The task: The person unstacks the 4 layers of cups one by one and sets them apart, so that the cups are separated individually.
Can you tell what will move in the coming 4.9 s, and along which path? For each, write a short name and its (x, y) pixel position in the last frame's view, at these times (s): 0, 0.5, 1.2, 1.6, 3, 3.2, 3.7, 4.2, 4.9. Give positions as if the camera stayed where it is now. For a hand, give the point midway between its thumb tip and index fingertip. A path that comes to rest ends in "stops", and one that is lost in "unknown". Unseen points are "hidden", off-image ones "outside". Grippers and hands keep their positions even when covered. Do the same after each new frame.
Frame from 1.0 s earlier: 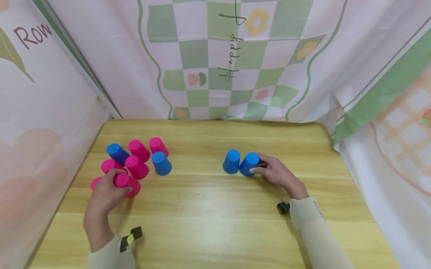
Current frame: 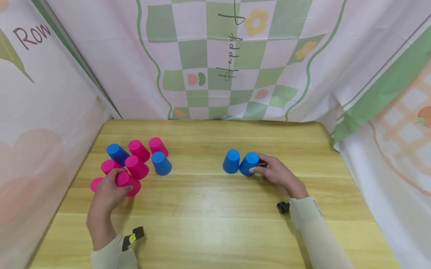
left hand: (137, 181) (137, 179) (135, 173) (136, 167) (227, 156) (240, 154) (246, 157) (244, 157) (239, 156)

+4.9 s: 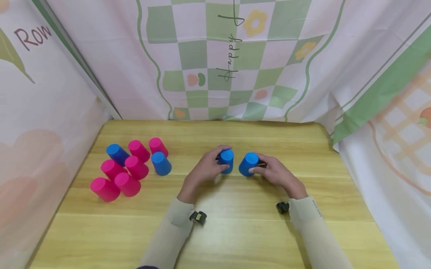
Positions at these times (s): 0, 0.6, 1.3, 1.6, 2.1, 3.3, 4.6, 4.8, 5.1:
blue plastic cup: (226, 161) (209, 166) (190, 170) (183, 172) (172, 174) (148, 178) stops
left hand: (239, 156) (221, 161) (202, 164) (194, 166) (183, 168) (158, 171) (155, 164) (151, 157) (157, 156)

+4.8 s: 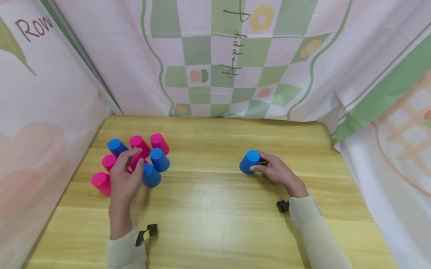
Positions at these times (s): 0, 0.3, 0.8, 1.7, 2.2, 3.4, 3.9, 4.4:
blue plastic cup: (250, 162) (249, 162) (249, 163) (250, 162) (240, 164) (169, 190) (137, 199) (133, 197)
left hand: (152, 154) (159, 152) (233, 156) (264, 157) (253, 159) (183, 184) (149, 192) (144, 191)
right hand: (259, 161) (258, 162) (257, 162) (268, 158) (267, 156) (260, 158) (261, 163) (259, 163)

